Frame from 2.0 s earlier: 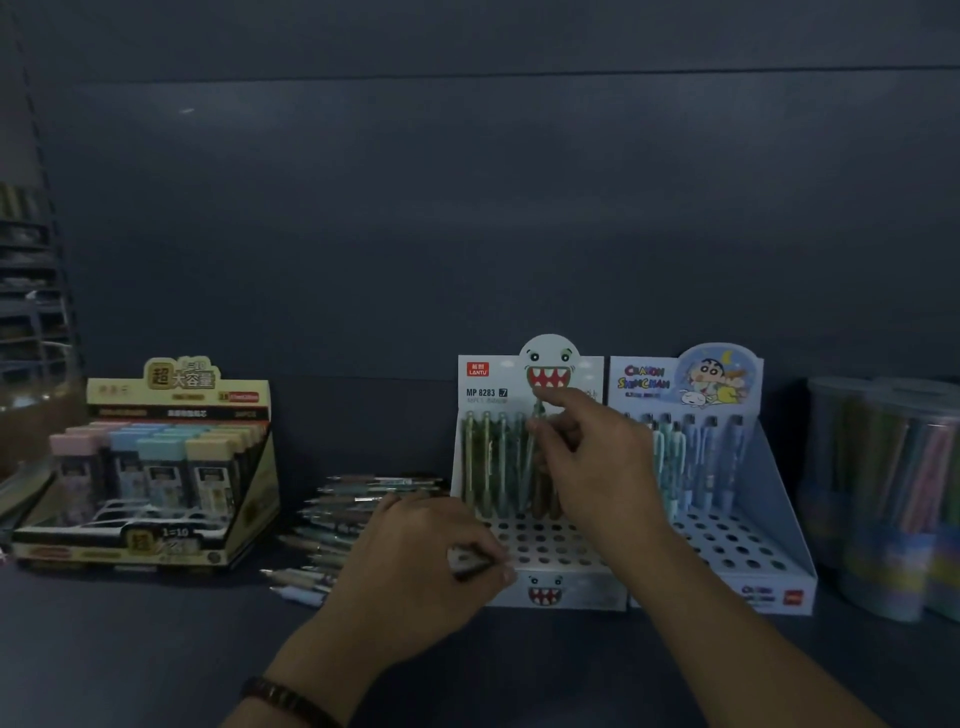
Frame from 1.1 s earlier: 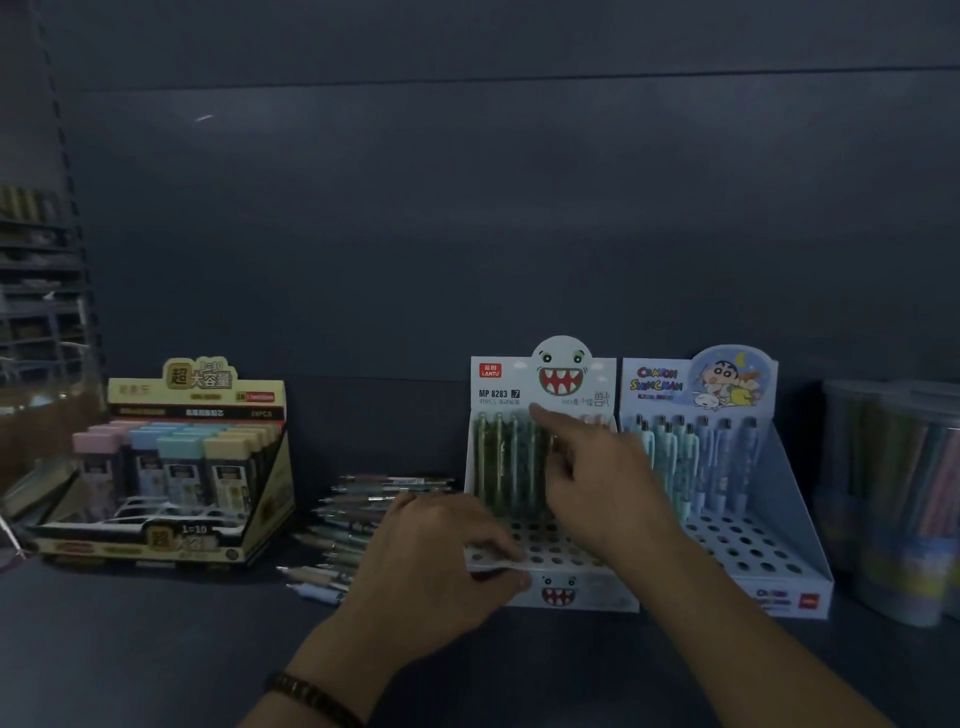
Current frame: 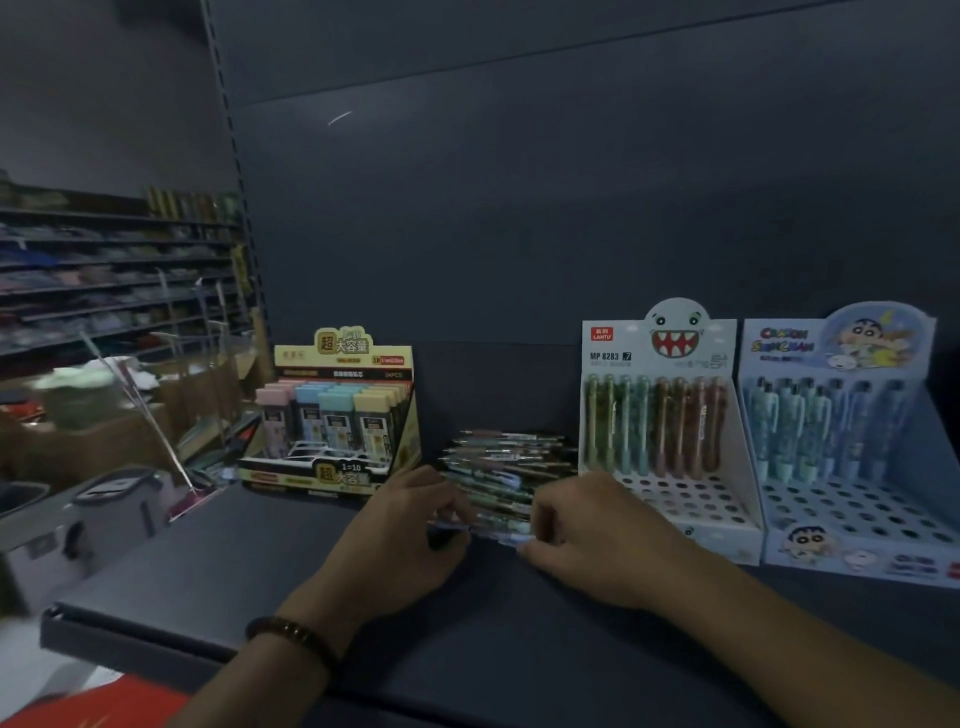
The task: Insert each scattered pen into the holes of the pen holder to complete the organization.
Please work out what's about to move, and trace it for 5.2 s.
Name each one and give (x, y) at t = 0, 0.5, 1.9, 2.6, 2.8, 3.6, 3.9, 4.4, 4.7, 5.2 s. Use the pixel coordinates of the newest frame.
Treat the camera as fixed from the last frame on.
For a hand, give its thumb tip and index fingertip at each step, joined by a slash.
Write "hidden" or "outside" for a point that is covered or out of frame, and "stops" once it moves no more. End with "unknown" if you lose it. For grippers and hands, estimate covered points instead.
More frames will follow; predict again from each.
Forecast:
light blue pen: (487, 531) (543, 458) (917, 417) (875, 425) (865, 434) (836, 437) stops
translucent pink pen: hidden hidden hidden hidden hidden hidden (475, 524) (478, 532) (503, 509) (569, 459)
left hand: (468, 532)/(477, 525) (502, 501)/(505, 494) (883, 550)/(865, 519) (871, 552)/(870, 507) (871, 552)/(872, 509) (541, 520)/(564, 496) (437, 535)/(471, 506) (443, 538)/(464, 526) (471, 529)/(479, 526) (535, 507)/(534, 515)
right hand: (518, 539)/(540, 539) (565, 432)/(572, 433) (893, 387)/(901, 337) (886, 403)/(867, 355) (876, 415)/(860, 380) (686, 446)/(683, 438) (535, 486)/(536, 486) (492, 535)/(520, 531) (522, 496)/(538, 505) (596, 428)/(600, 432)

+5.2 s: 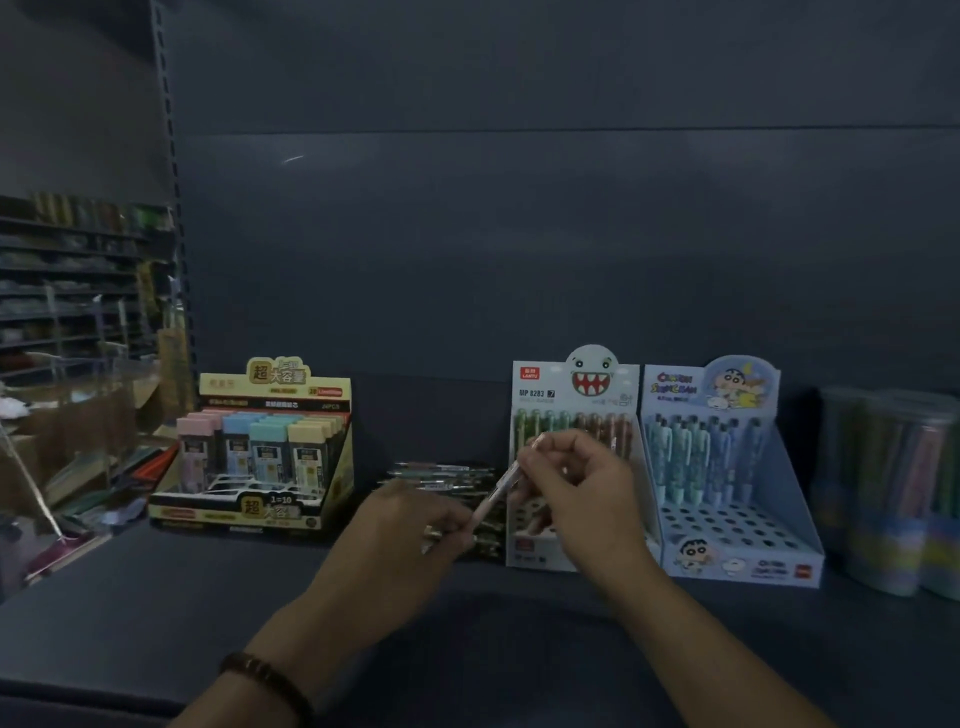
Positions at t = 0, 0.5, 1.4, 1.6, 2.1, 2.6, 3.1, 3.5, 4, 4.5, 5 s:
translucent pink pen: (501, 486) (642, 421) (633, 456) (632, 460) (627, 460) (622, 460) (622, 460) hidden hidden hidden hidden
translucent green pen: hidden hidden hidden hidden hidden (448, 535) (445, 534) (479, 481) (545, 419) (540, 448) (523, 458)
left hand: (469, 532)/(469, 540) (616, 494)/(623, 491) (626, 544)/(641, 523) (621, 544)/(636, 526) (521, 494)/(538, 485) (439, 545)/(450, 528) (441, 546)/(448, 526) (447, 501)/(455, 494) (510, 474)/(521, 465) (526, 523)/(525, 526) (505, 496)/(503, 509)
right hand: (525, 457)/(529, 460) (658, 368)/(660, 355) (635, 415)/(628, 400) (641, 429)/(627, 411) (564, 454)/(557, 439) (488, 546)/(499, 534) (483, 549)/(498, 535) (519, 459)/(520, 464) (571, 382)/(573, 368) (546, 409)/(546, 393) (547, 438)/(518, 405)

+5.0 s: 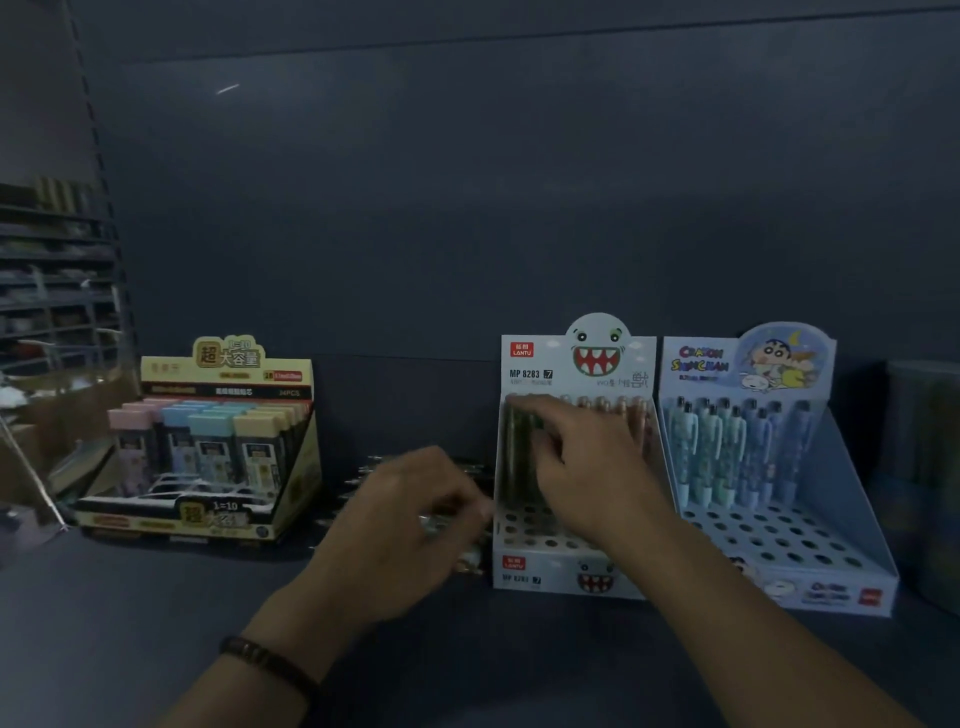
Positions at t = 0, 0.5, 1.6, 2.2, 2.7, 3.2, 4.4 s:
translucent teal pen: hidden (395, 518) (461, 445) (532, 447) (571, 432) (560, 451) hidden
left hand: (488, 502)/(485, 519) (397, 532)/(411, 519) (444, 456)/(447, 449) (495, 499)/(502, 474) (517, 528)/(518, 504) (531, 562)/(540, 543) (437, 535)/(458, 508)
right hand: (542, 427)/(507, 387) (505, 453)/(485, 440) (489, 449)/(487, 422) (559, 398)/(559, 407) (600, 370)/(615, 356) (560, 409)/(570, 399) (493, 479)/(493, 485)

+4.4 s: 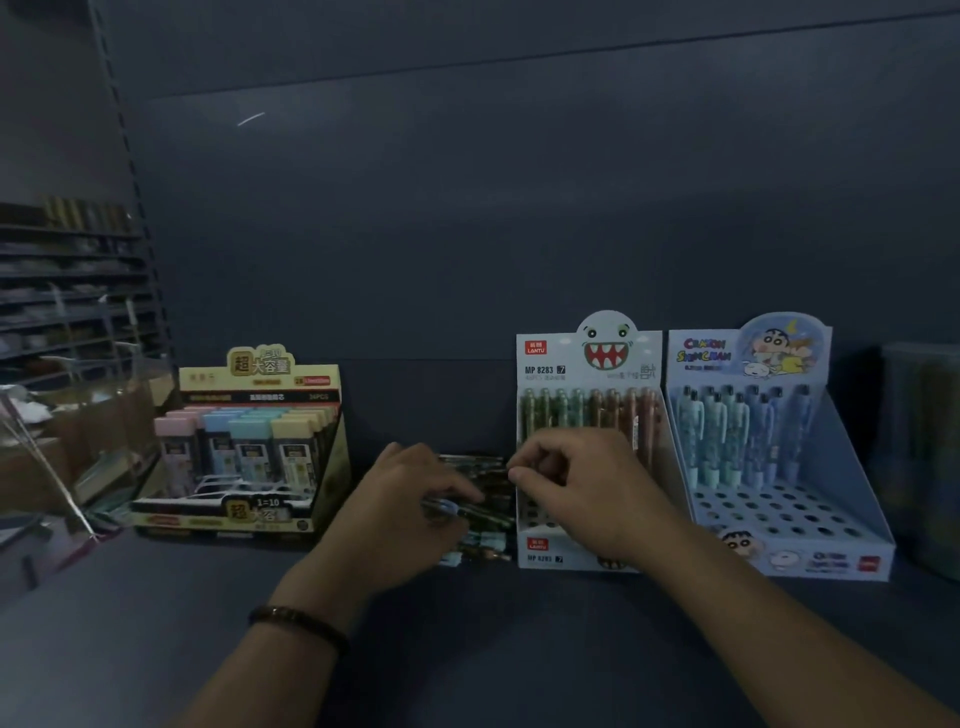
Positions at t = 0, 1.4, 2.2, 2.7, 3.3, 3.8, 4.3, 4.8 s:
translucent green pen: (466, 512) (556, 426) (553, 445) (546, 445) (545, 434) stops
translucent brown pen: hidden hidden hidden hidden (429, 540) (429, 534) (473, 469) (613, 373)
left hand: (465, 521)/(483, 496) (510, 492)/(521, 460) (539, 537)/(551, 527) (519, 526)/(538, 496) (412, 545)/(417, 526) (414, 545)/(419, 531) (425, 518)/(440, 502) (563, 448)/(573, 460)
right hand: (515, 467)/(515, 473) (587, 374)/(593, 356) (563, 400)/(557, 385) (569, 426)/(546, 377) (467, 537)/(472, 513) (472, 514)/(482, 513) (508, 429)/(508, 436) (636, 326)/(638, 330)

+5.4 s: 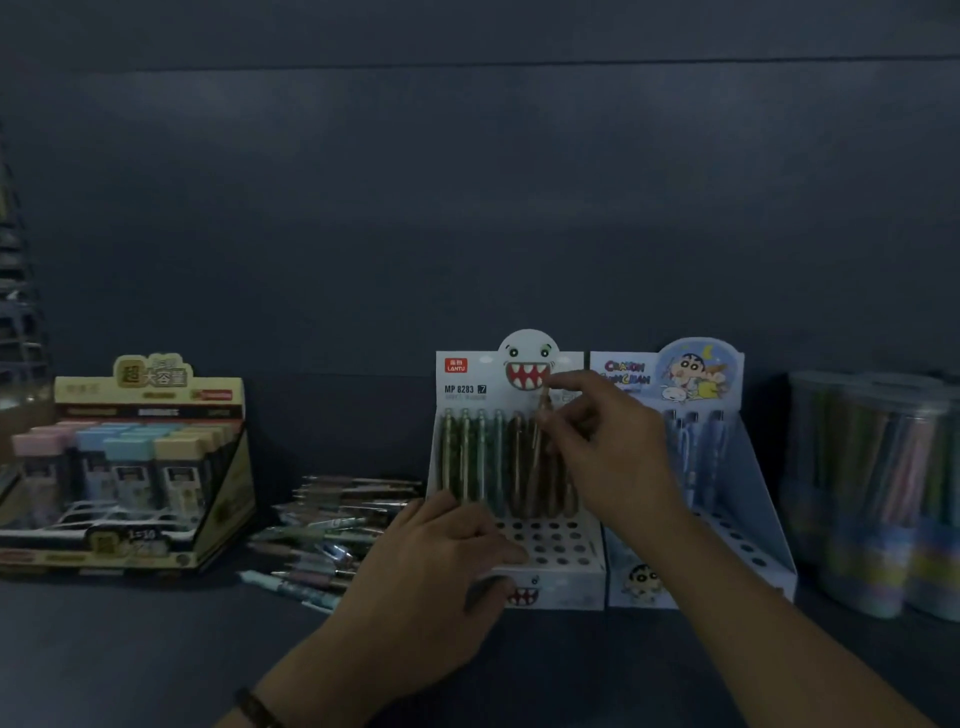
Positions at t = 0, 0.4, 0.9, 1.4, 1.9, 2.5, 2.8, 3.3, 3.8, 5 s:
translucent brown pen: (537, 450) (523, 465) (519, 468) hidden hidden hidden hidden hidden hidden (515, 489)
translucent teal pen: hidden hidden hidden hidden (344, 522) (316, 502) (356, 464) (470, 495) (507, 449) (498, 473)
left hand: (516, 582)/(530, 553) (511, 582)/(534, 550) (504, 583)/(530, 548) (404, 518)/(421, 475) (338, 538)/(360, 504) (339, 488)/(352, 459) (345, 438)/(353, 394) (467, 448)/(472, 446) (425, 486)/(429, 485) (458, 572)/(478, 561)
right hand: (544, 407)/(542, 381) (524, 429)/(519, 399) (552, 441)/(518, 417) (471, 448)/(462, 419) (413, 513)/(401, 488) (427, 504)/(413, 463) (459, 457)/(449, 431) (499, 414)/(489, 414) (538, 398)/(541, 399) (509, 429)/(502, 411)

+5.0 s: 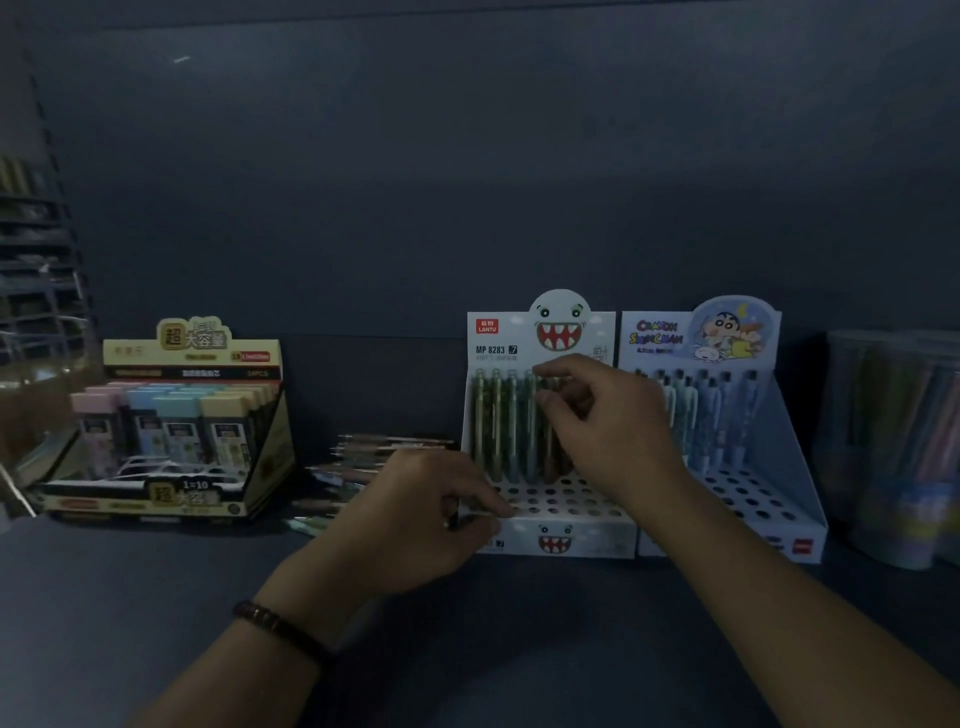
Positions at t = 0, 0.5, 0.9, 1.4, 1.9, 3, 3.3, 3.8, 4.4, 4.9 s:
translucent green pen: hidden hidden (383, 527) (382, 525) (444, 452) (506, 425) (490, 429) (473, 434) stops
left hand: (495, 519)/(514, 509) (448, 480)/(462, 458) (370, 531)/(385, 520) (372, 534)/(379, 521) (442, 466)/(446, 448) (455, 503)/(453, 505) (457, 509)/(455, 506) (369, 482)/(385, 473) (351, 510)/(358, 494) (366, 487)/(378, 490)
right hand: (543, 386)/(536, 368) (532, 410)/(521, 360) (448, 477)/(440, 463) (451, 474)/(443, 468) (482, 422)/(480, 418) (525, 383)/(527, 357) (509, 395)/(500, 365) (502, 427)/(471, 354) (473, 458)/(453, 414) (481, 449)/(462, 420)

